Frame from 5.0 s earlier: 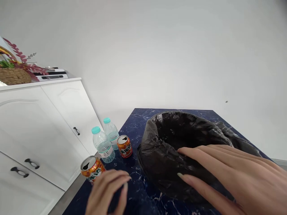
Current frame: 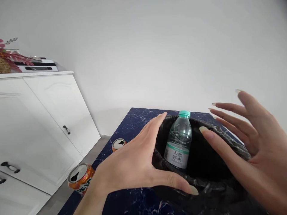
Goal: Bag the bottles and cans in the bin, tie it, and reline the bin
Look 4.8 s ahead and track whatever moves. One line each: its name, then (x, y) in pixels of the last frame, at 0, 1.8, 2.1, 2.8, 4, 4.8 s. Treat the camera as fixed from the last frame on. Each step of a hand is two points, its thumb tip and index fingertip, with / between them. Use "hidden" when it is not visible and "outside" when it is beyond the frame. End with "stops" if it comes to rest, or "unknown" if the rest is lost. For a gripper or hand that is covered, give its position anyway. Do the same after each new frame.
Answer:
orange soda can: (119, 146) (202, 129) (200, 153) stops
orange soda can: (82, 179) (82, 179) (82, 179) (86, 180) (194, 152) (194, 152)
black trash bag: (204, 176) (204, 176) (204, 176) (204, 176) (204, 176) (197, 177)
left hand: (193, 192)/(168, 111) (211, 175)/(179, 92) (183, 144)/(172, 98) (95, 174)/(85, 160) (189, 130)/(176, 100) (157, 113)/(160, 117)

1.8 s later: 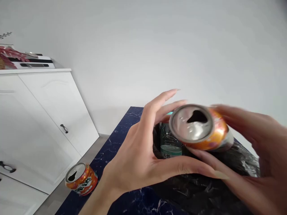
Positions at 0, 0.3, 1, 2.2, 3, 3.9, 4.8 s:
orange soda can: (202, 128) (200, 152) stops
orange soda can: (82, 179) (82, 179) (85, 179) (195, 151) stops
black trash bag: (200, 185) (200, 185) (200, 185) (200, 185) (199, 175) (197, 167) (190, 166)
left hand: (214, 175)/(182, 90) (186, 143)/(174, 95) (93, 173)/(83, 159) (191, 129)/(178, 99) (157, 112)/(160, 116) (147, 102)/(139, 91) unknown
right hand: (199, 151)/(206, 114) (204, 141)/(246, 95) unknown

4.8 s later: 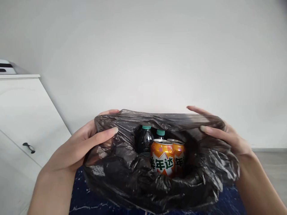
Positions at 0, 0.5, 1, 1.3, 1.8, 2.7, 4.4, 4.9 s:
black trash bag: (161, 176) (163, 149) (161, 149) (161, 147) (160, 149) (161, 140) (161, 144) (163, 142)
right hand: (200, 125)/(190, 109) (209, 113)/(210, 107) (209, 117)/(216, 115) (193, 127)/(187, 120) (191, 131)/(174, 120) (238, 106)/(211, 107) (213, 112)/(196, 108) unknown

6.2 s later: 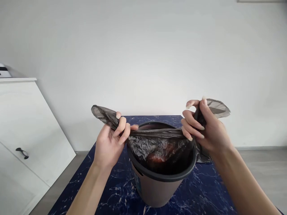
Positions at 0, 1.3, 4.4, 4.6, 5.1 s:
black trash bag: (159, 148) (153, 141) (162, 156) (164, 159) (157, 164)
left hand: (119, 117)/(121, 122) (148, 130)/(151, 134) (147, 151)/(156, 151) (163, 161)/(164, 163) (156, 144)/(160, 140)
right hand: (202, 99)/(188, 109) (138, 154)/(139, 142) (176, 142)/(165, 145) (171, 136)/(165, 144) (165, 137)/(160, 149)

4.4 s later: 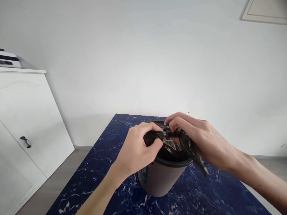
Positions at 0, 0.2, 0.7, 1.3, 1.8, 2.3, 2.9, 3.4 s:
black trash bag: (170, 143) (172, 145) (168, 148) (163, 145) (159, 145) (160, 145) (158, 144) (157, 144)
left hand: (158, 139)/(165, 139) (172, 145)/(172, 148) (167, 132)/(169, 131) (156, 127)/(155, 133) (144, 120)/(142, 126) (156, 126)/(152, 125) (154, 130)/(148, 134) (147, 124)/(140, 127)
right hand: (183, 133)/(173, 135) (179, 127)/(174, 134) (174, 128)/(170, 137) (194, 144)/(182, 148) (191, 145)/(196, 153) (173, 141)/(179, 147) (173, 141)/(179, 148) (179, 140)/(188, 149)

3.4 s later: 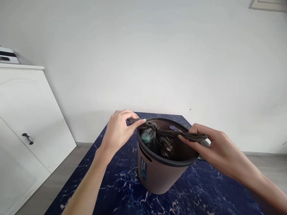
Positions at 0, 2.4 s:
black trash bag: (158, 141) (241, 195)
gray-brown plastic waste bin: (164, 162) (157, 143)
left hand: (147, 120)/(140, 123) (163, 143)/(149, 132)
right hand: (182, 137)/(191, 146) (282, 184)/outside

